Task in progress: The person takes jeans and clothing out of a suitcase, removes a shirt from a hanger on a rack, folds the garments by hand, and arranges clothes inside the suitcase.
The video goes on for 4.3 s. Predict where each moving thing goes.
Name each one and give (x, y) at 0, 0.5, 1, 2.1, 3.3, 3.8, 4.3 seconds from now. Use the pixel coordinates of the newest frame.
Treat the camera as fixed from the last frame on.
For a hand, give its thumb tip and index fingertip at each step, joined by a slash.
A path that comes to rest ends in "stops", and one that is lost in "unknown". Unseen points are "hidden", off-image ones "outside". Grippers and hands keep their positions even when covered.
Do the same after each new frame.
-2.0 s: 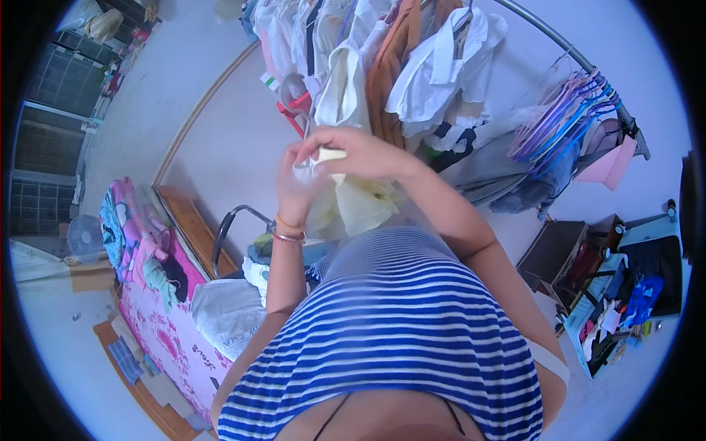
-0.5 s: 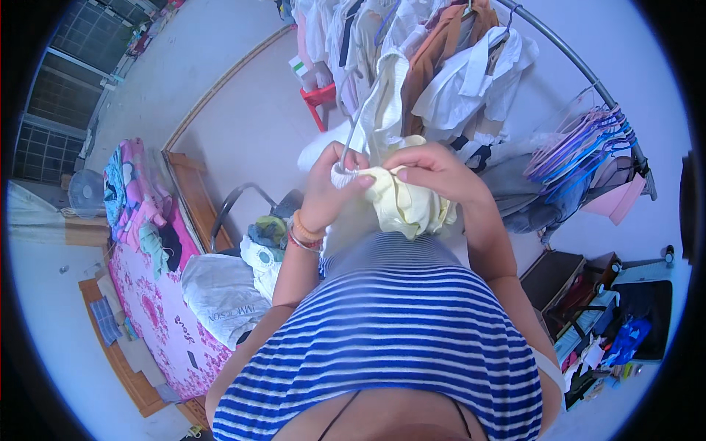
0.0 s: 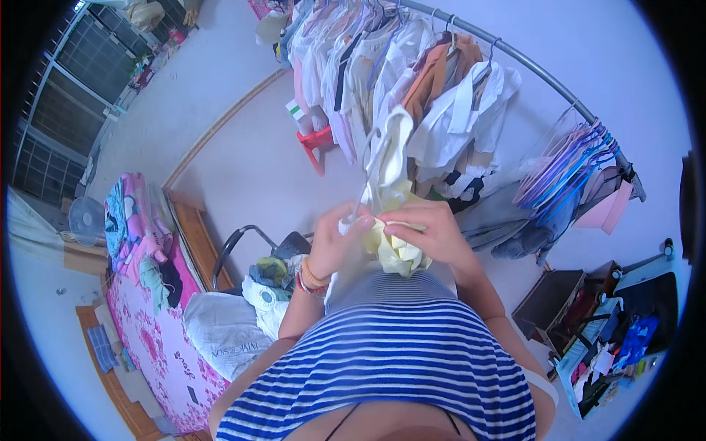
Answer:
pale yellow shirt: (399, 245) (404, 238) (408, 239) (396, 251) (402, 225) (361, 229) (389, 257)
white sleeveless garment: (386, 160) (407, 176) (406, 170) (404, 193) (369, 144) (373, 138) (400, 187)
gray clothes hanger: (367, 182) (381, 201) (376, 192) hidden (318, 150) (309, 137) (373, 208)
left hand: (370, 221)/(371, 219) (383, 239)/(383, 236) (376, 241)/(377, 234) (392, 251)/(392, 239) (321, 211)/(322, 207) (326, 197)/(325, 199) (378, 257)/(375, 243)
right hand: (392, 231)/(384, 217) (397, 246)/(395, 233) (433, 230)/(430, 217) (410, 247)/(407, 237) (476, 194)/(479, 196) (399, 252)/(401, 240) (394, 255)/(386, 243)

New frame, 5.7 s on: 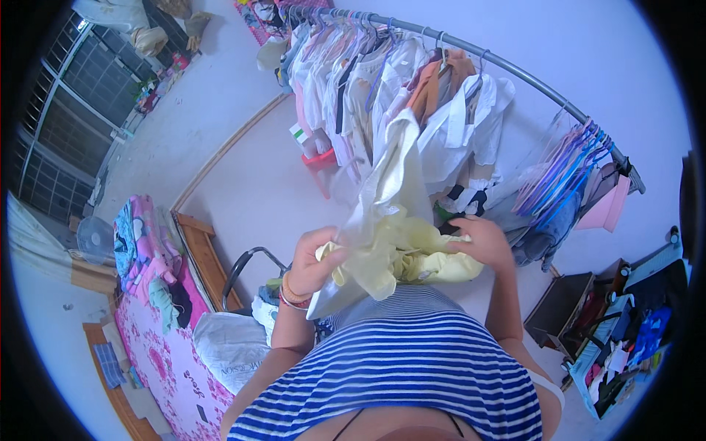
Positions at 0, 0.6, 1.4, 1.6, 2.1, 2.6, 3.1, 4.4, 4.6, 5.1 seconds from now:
pale yellow shirt: (403, 254) (360, 259) (488, 201) (485, 174) (452, 184) (480, 200) (425, 209) (394, 196) (391, 212) (379, 200)
white sleeveless garment: (388, 182) (396, 170) (358, 227) (386, 240) (401, 250) (398, 281) (408, 254) (417, 227) (409, 241) (422, 227)
gray clothes hanger: (349, 204) (319, 188) (307, 241) (344, 261) (383, 219) (440, 236) (479, 195) (401, 166) (390, 163) (343, 160)
left hand: (347, 252)/(347, 254) (317, 255)/(313, 251) (302, 272)/(300, 272) (333, 290)/(326, 285) (361, 257)/(363, 252) (415, 267)/(422, 253) (364, 206)/(370, 194) (351, 225)/(345, 214) (357, 204)/(355, 197) (334, 210)/(333, 198)
right hand: (455, 249)/(451, 231) (427, 247)/(421, 234) (497, 155)/(490, 149) (502, 113)/(492, 106) (473, 202)/(467, 184) (440, 250)/(446, 236) (463, 209)/(471, 205) (412, 165)/(413, 161) (382, 186)/(383, 173) (461, 156)/(463, 153)

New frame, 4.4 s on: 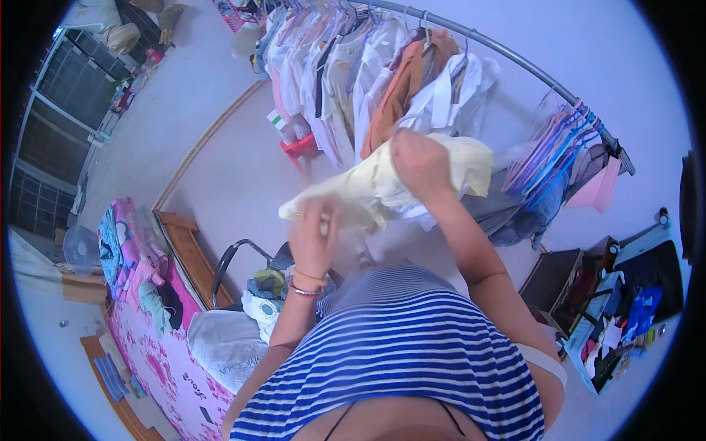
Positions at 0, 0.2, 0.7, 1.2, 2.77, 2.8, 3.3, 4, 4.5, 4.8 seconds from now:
pale yellow shirt: (381, 179) (391, 196) (388, 184) (384, 172) (457, 166) (463, 168) (478, 222) (479, 143) (451, 105) (453, 98)
white sleeveless garment: (406, 209) (396, 224) (405, 209) (388, 226) hidden hidden (412, 264) (418, 223) (421, 202) (412, 182)
gray clothes hanger: (388, 148) (376, 145) (328, 144) (288, 148) hidden hidden (484, 195) (493, 99) (492, 62) (491, 60)
left hand: (337, 211)/(330, 201) (342, 190)/(340, 182) (318, 197)/(317, 185) (293, 201)/(293, 187) (402, 213)/(398, 187) (410, 217)/(406, 191) (403, 149)/(404, 148) (450, 172)/(455, 156) (421, 177)/(430, 170) (403, 158)/(406, 164)
right hand: (398, 146)/(399, 142) (368, 170)/(368, 156) (446, 135)/(447, 132) (443, 197)/(441, 190) (435, 213)/(440, 205) (434, 211)/(439, 203) (472, 230)/(467, 217) (490, 124)/(496, 115) (462, 86)/(478, 88) (450, 131)/(461, 135)

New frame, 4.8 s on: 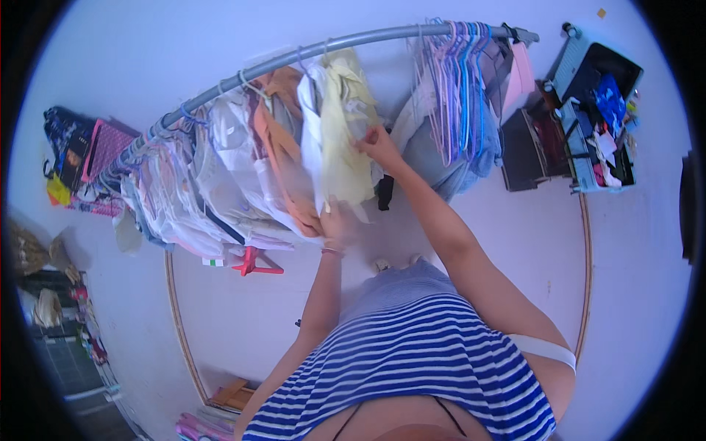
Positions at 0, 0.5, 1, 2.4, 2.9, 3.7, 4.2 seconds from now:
pale yellow shirt: (346, 138) (376, 139) stops
white sleeveless garment: (359, 204) (360, 178) (360, 178) hidden hidden hidden hidden
pink striped garment: hidden hidden hidden hidden hidden (614, 138) (601, 151)
left hand: (338, 200)/(343, 200) (362, 266)/(361, 268) (450, 249)/(446, 239) (574, 209)/(570, 205) (589, 209)/(586, 203) (596, 195)/(593, 190) (597, 151)/(586, 142)
right hand: (353, 144)/(362, 136) (424, 274)/(426, 274) (488, 258)/(486, 251) (642, 189)/(642, 181) (577, 130)/(576, 120) (610, 157)/(609, 156) (627, 163)/(627, 154)

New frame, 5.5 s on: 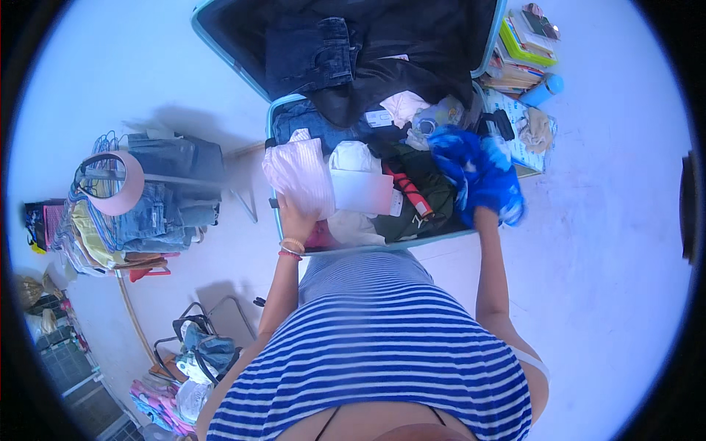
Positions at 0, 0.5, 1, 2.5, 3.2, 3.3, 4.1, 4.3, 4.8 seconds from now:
small peach garment: (404, 107) (396, 107) (400, 114) (469, 162) (468, 185) (468, 185) (468, 185) (473, 195) (516, 181)
small cream garment: (353, 228) (353, 228) (353, 228) (353, 228) (358, 219) (390, 212) (471, 171) (451, 162) (451, 162)
left hand: (318, 210)/(284, 186) (323, 224)/(290, 198) (319, 242)/(297, 224) (309, 242)/(298, 226) (319, 246)/(312, 230) (318, 246)/(312, 230) (321, 244)/(316, 228) stops
right hand: (476, 201)/(481, 196) (402, 125)/(409, 108) (413, 112)/(411, 106) (468, 189)/(468, 185) (363, 221)/(357, 217) (409, 195)/(401, 183) (504, 146)/(505, 132) (477, 194)/(485, 178) (542, 175)/(531, 160)

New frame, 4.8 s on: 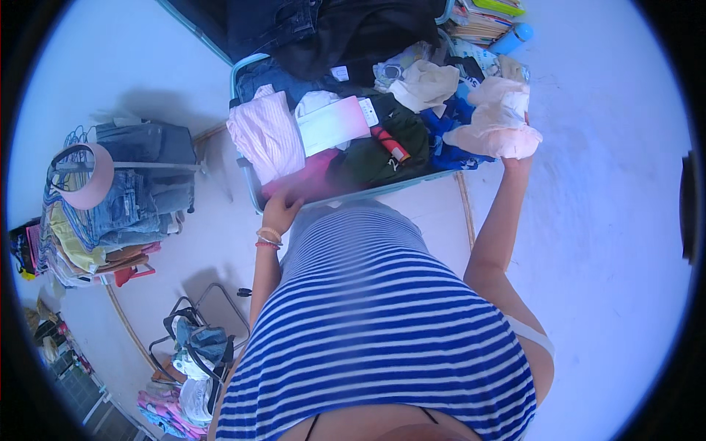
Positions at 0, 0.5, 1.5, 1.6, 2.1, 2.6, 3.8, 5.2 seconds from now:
small peach garment: (499, 121) (501, 101) (454, 114) (461, 104) (445, 128) hidden (442, 125) (442, 125)
small cream garment: (425, 86) (425, 86) (428, 76) (438, 80) hidden hidden hidden hidden
light blue patterned garment: (397, 66) (397, 66) (397, 66) (397, 66) (397, 66) (400, 69) (297, 142) (282, 160)
bundled white garment: (316, 104) (316, 104) (316, 104) (316, 104) (316, 104) (316, 104) hidden (364, 125)
left hand: (301, 201)/(293, 185) (300, 201)/(292, 186) (303, 201)/(295, 187) (302, 202)/(294, 188) (302, 200)/(294, 185) (305, 204)/(297, 189) (282, 180)/(270, 162) (311, 183)/(296, 159)
right hand: (526, 117)/(512, 104) (530, 101)/(518, 85) (445, 95)/(443, 87) (462, 102)/(464, 94) (429, 125)/(431, 118) (396, 85)/(398, 61) (365, 138)/(357, 132) (413, 95)/(367, 94)

